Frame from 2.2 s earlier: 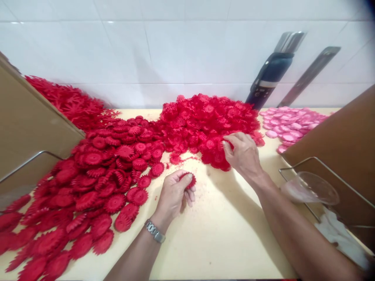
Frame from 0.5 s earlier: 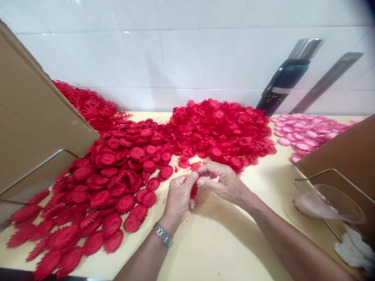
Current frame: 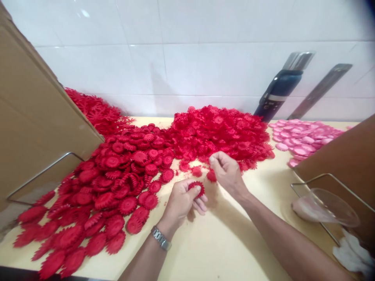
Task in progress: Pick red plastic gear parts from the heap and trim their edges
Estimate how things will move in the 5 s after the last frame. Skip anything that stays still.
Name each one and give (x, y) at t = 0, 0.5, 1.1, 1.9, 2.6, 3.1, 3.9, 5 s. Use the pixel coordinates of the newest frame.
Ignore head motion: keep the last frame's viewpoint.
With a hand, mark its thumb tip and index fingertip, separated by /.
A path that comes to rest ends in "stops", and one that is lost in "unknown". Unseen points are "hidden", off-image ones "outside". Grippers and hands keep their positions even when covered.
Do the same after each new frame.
stack of red toothed discs: (196, 189) (179, 194) (184, 199) (183, 195) (188, 198) (187, 198) (192, 200) (186, 204)
left hand: (205, 185)/(203, 190) (187, 188)/(187, 195) (187, 184)/(186, 202) (189, 188)/(188, 200) (191, 189)/(192, 197) (189, 189)/(187, 199) (194, 195)/(193, 201) (187, 186)/(186, 201)
right hand: (209, 161)/(209, 168) (196, 180)/(193, 179) (185, 197)/(187, 197) (201, 172)/(196, 173) (205, 167)/(202, 168) (190, 187)/(190, 189) (202, 175)/(198, 179) (188, 195)/(191, 199)

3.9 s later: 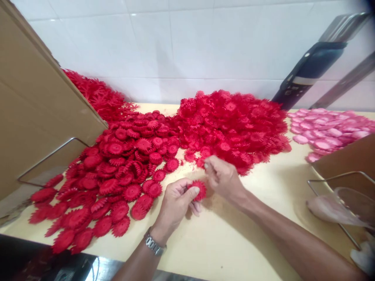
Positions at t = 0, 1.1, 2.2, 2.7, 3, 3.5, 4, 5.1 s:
stack of red toothed discs: (197, 190) (191, 195) (194, 186) (192, 183) (193, 185) (191, 193) (188, 191) (198, 171)
left hand: (200, 185)/(198, 192) (193, 177)/(191, 191) (192, 177)/(190, 188) (194, 182)/(192, 180) (192, 180)/(190, 188) (191, 178)/(189, 192) (194, 182)/(191, 184) (202, 170)/(197, 163)
right hand: (210, 165)/(205, 170) (193, 186)/(196, 190) (188, 189)/(192, 186) (192, 180)/(199, 187) (190, 180)/(198, 193) (195, 179)/(201, 186) (212, 157)/(209, 157) (217, 136)/(213, 139)

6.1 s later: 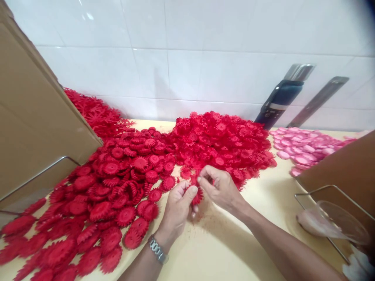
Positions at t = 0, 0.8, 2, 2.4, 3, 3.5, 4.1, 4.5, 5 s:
stack of red toothed discs: (197, 194) (193, 196) (193, 198) (198, 194) (191, 191) (196, 190) (195, 187) (195, 190) (195, 193)
left hand: (198, 187)/(194, 195) (195, 184)/(192, 193) (194, 184)/(192, 195) (198, 188)/(195, 193) (193, 185)/(192, 185) (197, 187)/(195, 195) (194, 185)/(191, 194) (191, 183)/(194, 191) (201, 192)/(196, 194)
right hand: (203, 175)/(205, 181) (192, 192)/(194, 192) (196, 190)/(198, 189) (199, 185)/(204, 192) (205, 178)/(205, 186) (211, 172)/(209, 179) (193, 190)/(196, 191) (197, 183)/(203, 191) (198, 178)/(201, 198)

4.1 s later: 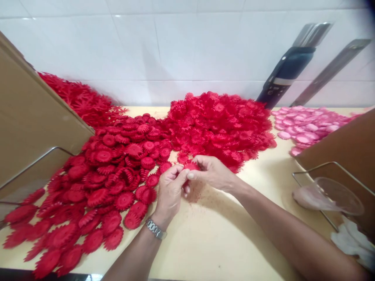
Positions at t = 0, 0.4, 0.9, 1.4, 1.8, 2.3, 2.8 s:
left hand: (189, 168)/(186, 178) (186, 167)/(189, 175) (196, 175)/(192, 177) (195, 174)/(191, 179) (190, 170)/(185, 175) (187, 166)/(185, 169) (190, 171)/(186, 160)
right hand: (187, 174)/(191, 174) (191, 166)/(197, 174) (192, 161)/(196, 180) (223, 138)/(222, 144) (204, 149)/(209, 157) (197, 158)/(198, 161) (194, 160)/(196, 167)

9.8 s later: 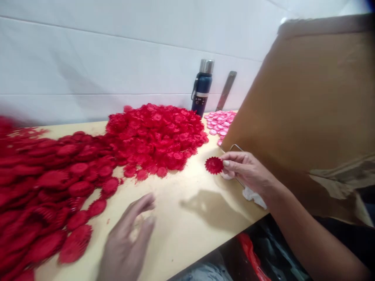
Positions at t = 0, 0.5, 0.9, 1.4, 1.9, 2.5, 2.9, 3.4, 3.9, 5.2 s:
stack of red toothed discs: (214, 165) (154, 205) (126, 216) (141, 211) (153, 215) (148, 207) (146, 215) (149, 216) stops
left hand: (150, 219)/(148, 200) (160, 210)/(158, 192) (137, 204)/(140, 210) (141, 206)/(138, 184) (149, 207)/(149, 186) (146, 211)/(144, 203) (143, 214)/(148, 208) (151, 220)/(156, 208) (157, 225)/(151, 199) (144, 215)/(149, 211)
right hand: (223, 163)/(219, 166) (161, 201)/(168, 215) (161, 207)/(169, 214) (142, 223)/(129, 204) (142, 229)/(145, 219) (144, 223)/(139, 201) (146, 230)/(140, 206) (150, 213)/(157, 218) (153, 213)/(152, 208) (153, 216)/(153, 215)

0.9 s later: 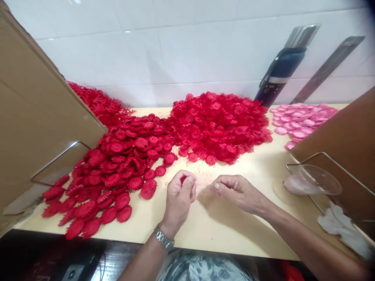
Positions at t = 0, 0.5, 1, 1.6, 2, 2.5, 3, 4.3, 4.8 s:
stack of red toothed discs: (185, 181) (197, 182) (206, 190) (203, 181) (201, 187) (203, 189) (205, 188) (207, 189) (204, 182)
left hand: (194, 175)/(195, 181) (197, 178)/(194, 161) (203, 182)/(202, 165) (201, 184)/(199, 177) (198, 185)/(201, 182) (205, 193)/(208, 185) (211, 198)/(205, 176) (200, 186)/(203, 185) (204, 186)/(203, 173)
right hand: (213, 186)/(217, 196) (198, 191)/(189, 173) (198, 196)/(199, 190) (199, 192)/(198, 174) (200, 197)/(198, 177) (205, 186)/(210, 193) (209, 187)/(208, 183) (209, 190)/(208, 189) (210, 191)/(204, 174)

